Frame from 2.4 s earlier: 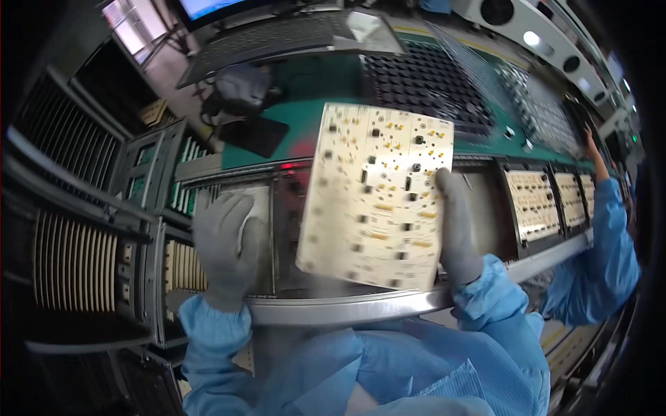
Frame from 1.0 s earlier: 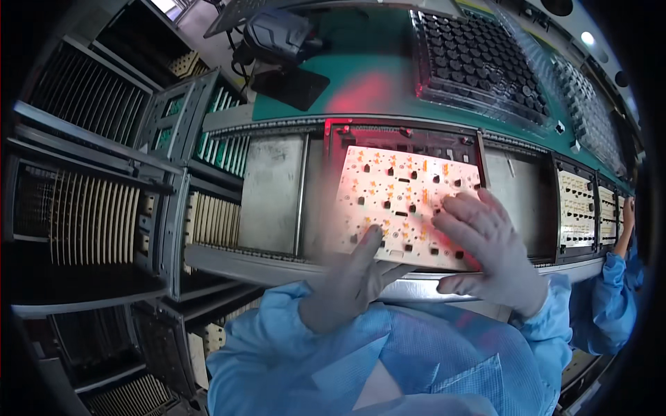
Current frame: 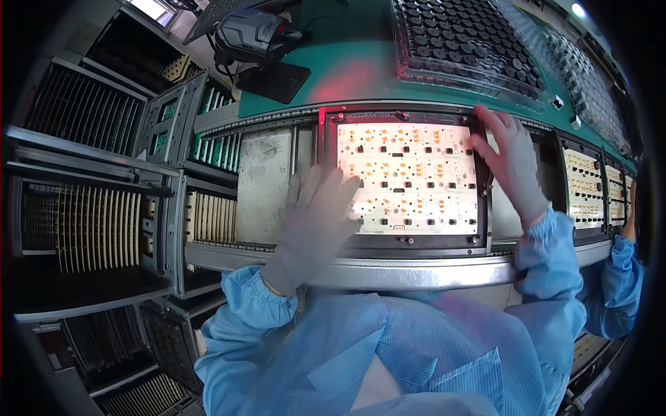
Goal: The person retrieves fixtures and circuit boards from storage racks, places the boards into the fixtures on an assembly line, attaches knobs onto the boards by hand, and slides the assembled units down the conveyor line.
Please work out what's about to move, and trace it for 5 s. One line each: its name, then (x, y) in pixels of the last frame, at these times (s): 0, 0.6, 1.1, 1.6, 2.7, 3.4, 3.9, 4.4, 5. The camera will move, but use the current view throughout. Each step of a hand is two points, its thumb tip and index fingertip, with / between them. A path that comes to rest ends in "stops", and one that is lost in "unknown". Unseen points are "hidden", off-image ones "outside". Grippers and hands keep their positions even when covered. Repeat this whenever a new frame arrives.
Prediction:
cream circuit board: (407, 178) (413, 180) (416, 180) (422, 183) (431, 176) stops
black board fixture: (406, 182) (406, 182) (406, 182) (421, 184) (430, 177) stops
left hand: (356, 225)/(357, 180) (381, 222)/(397, 187) (387, 222)/(402, 187) (358, 174)/(359, 141) (367, 133)/(353, 111) (368, 131)/(358, 124) (374, 153)/(363, 127) (362, 157)/(363, 121) (416, 169)/(403, 109)
right hand: (477, 137)/(479, 106) (469, 117)/(480, 112) (472, 117)/(482, 115) (479, 142)/(495, 152) (501, 57)/(498, 42) (479, 47)/(490, 46) (477, 41)/(485, 32) (480, 47)/(485, 37) (496, 66)/(490, 49)

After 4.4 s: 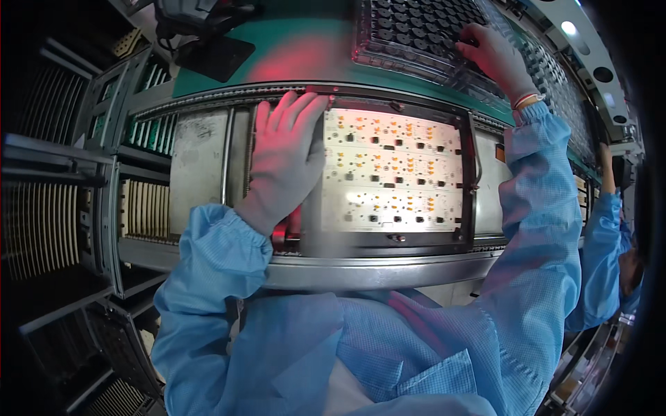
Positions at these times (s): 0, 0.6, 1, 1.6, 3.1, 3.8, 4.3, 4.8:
round black knob: hidden hidden (455, 32) (420, 171) (462, 134) stops
round black knob: hidden hidden hidden hidden hidden (484, 61) (492, 107) (490, 176)
left hand: (317, 142)/(323, 100) (384, 159)/(379, 89) (389, 172)/(387, 109) (404, 175)/(430, 181) (335, 151)/(320, 106) (332, 152)/(320, 108) (324, 153)/(311, 111) (321, 146)/(309, 108)
right hand: (461, 42)/(468, 33) (479, 62)/(475, 45) (443, 32)/(441, 22) (422, 202)/(416, 164) (470, 143)/(466, 126) (484, 51)/(486, 44) (493, 106)/(485, 101) (482, 185)/(482, 167)

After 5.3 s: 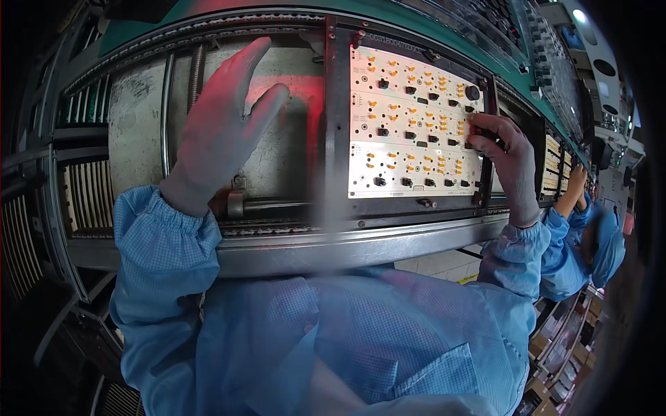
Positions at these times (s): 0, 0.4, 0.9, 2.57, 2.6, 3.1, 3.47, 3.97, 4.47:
cream circuit board: (419, 127) (421, 124) (425, 127) hidden hidden hidden (542, 164) stops
black board fixture: (417, 129) (423, 127) (428, 130) hidden hidden hidden (543, 167) stops
round black knob: (472, 93) (474, 94) (477, 96) hidden hidden hidden hidden (554, 141) (554, 141)
round black knob: (482, 132) (486, 133) (488, 133) hidden hidden hidden hidden (552, 166) (552, 166)
black board fixture: hidden hidden hidden (108, 369) (108, 369) (107, 362) (133, 355) (245, 130) (278, 117)
left hand: (282, 92)/(267, 41) (283, 93)/(268, 42) (284, 95)/(270, 45) (88, 353)/(84, 361) (92, 362)/(92, 376) (138, 402)/(133, 388) (168, 412)/(150, 395) (148, 177)/(152, 165) (100, 175)/(98, 153)
right hand: (475, 142)/(474, 120) (482, 143)/(479, 120) (483, 141)/(481, 121) (315, 206)/(287, 181) (306, 215)/(282, 185) (245, 264)/(215, 220) (203, 299)/(181, 262) (382, 49)/(320, 50) (407, 61)/(360, 51)

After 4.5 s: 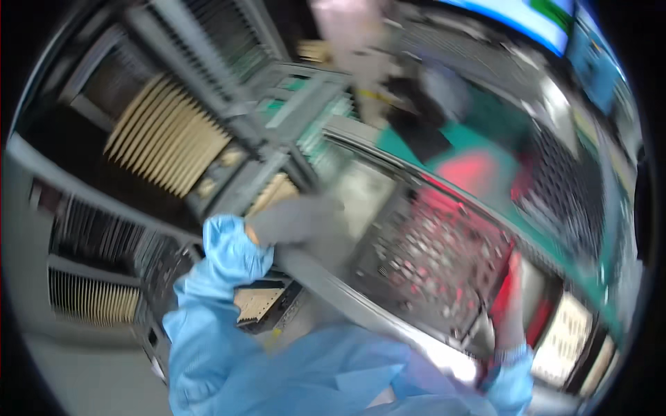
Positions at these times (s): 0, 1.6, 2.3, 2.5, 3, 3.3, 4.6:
black board fixture: (435, 262) (464, 276) (464, 276) (464, 276) (464, 276) (464, 276) (470, 283)
cream circuit board: hidden (471, 241) (484, 248) (493, 271) (466, 273) (467, 276) (471, 281)
left hand: (334, 214)/(333, 198) (431, 331)/(435, 323) (390, 215)/(393, 205) (389, 212)/(394, 197) (400, 259)/(416, 227) (400, 300)/(425, 266) (445, 216)/(451, 200)
right hand: (522, 262)/(501, 245) (463, 289)/(454, 272) (539, 235)/(520, 224) (547, 244)/(526, 232) (477, 226)/(478, 222) (467, 305)/(488, 263) (498, 350)/(516, 340)

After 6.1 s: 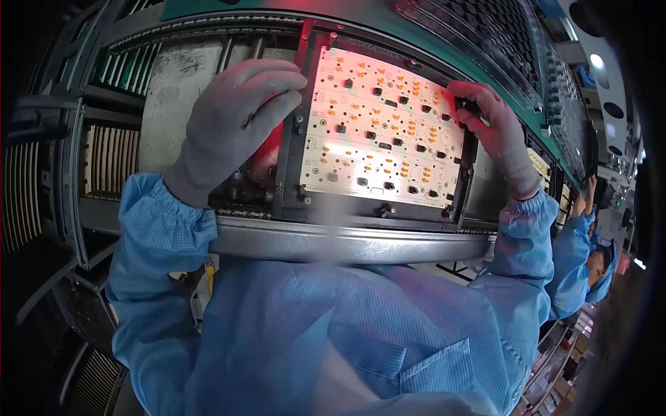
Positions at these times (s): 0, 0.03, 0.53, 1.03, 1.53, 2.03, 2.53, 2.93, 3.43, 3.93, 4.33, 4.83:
black board fixture: (385, 131) (385, 131) (385, 131) (385, 131) (385, 131) (385, 131) (385, 131) (385, 131) (385, 131) (385, 131) (385, 131) (422, 142)
cream circuit board: (387, 129) (387, 129) (387, 129) (387, 129) (387, 129) (387, 129) (387, 129) (387, 129) (387, 129) (387, 129) (387, 129) (424, 140)
round black knob: (467, 107) (466, 105) (462, 102) (454, 106) (462, 105) (466, 113) (466, 113) (466, 113) (466, 113) (466, 113) (466, 113) (474, 118)
round black knob: hidden hidden hidden hidden hidden hidden (466, 11) (436, 117) (412, 165) (481, 156) stops
left hand: (295, 99)/(300, 82) (292, 96)/(297, 79) (276, 91)/(289, 74) (282, 96)/(285, 82) (277, 97)/(280, 82) (277, 100)/(281, 87) (270, 100)/(275, 87) (377, 132)/(392, 119) (420, 173)/(420, 139) (364, 138)/(372, 84) (354, 132)/(370, 85) (355, 130)/(367, 85)
right hand: (461, 116)/(453, 90) (461, 116)/(452, 90) (463, 112)/(448, 81) (459, 113)/(445, 93) (465, 113)/(449, 79) (477, 110)/(463, 86) (466, 20)/(465, 18) (444, 130)/(435, 87) (414, 201)/(421, 162) (477, 161)/(477, 144) (479, 160)/(473, 145) (484, 161)/(475, 143)

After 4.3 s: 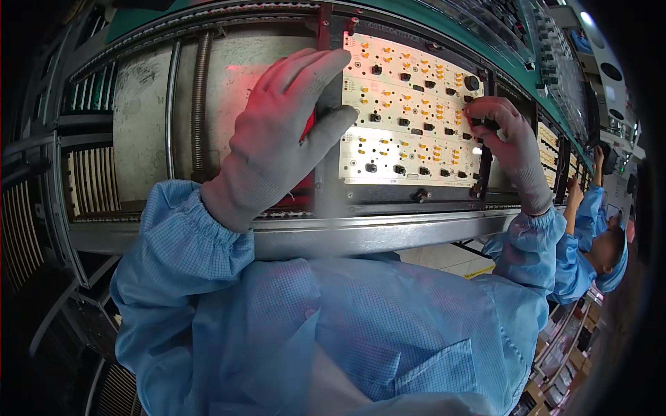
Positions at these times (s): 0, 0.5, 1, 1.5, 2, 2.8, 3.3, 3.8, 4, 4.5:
black board fixture: (412, 115) (416, 115) (419, 113) (429, 108) (373, 158) (492, 154) (525, 155) stops
cream circuit board: (414, 113) (418, 113) (421, 111) (431, 104) (374, 146) (491, 148) (523, 151) stops
round black knob: (471, 83) (472, 85) (471, 84) (476, 82) hidden hidden hidden hidden (558, 146) hidden
round black knob: (482, 123) (483, 121) (482, 119) (490, 117) hidden hidden hidden hidden (554, 167) hidden
black board fixture: hidden hidden hidden hidden (110, 330) (131, 355) (158, 366) (193, 159) (255, 115) (271, 104)
left hand: (334, 113)/(345, 58) (336, 110)/(342, 58) (131, 231)/(116, 188) (101, 318)/(92, 315) (123, 244)/(113, 242) (163, 398)/(154, 396) (185, 401)/(166, 388) (85, 211)/(99, 177) (143, 123)/(151, 97) (136, 123)/(129, 95)
right hand: (481, 132)/(473, 114) (487, 132)/(475, 113) (485, 129)/(476, 112) (487, 122)/(477, 101) (390, 153)/(382, 102) (256, 183)/(237, 142) (115, 328)/(98, 298) (306, 37)/(312, 4) (374, 38)/(352, 38) (395, 31)/(368, 25)

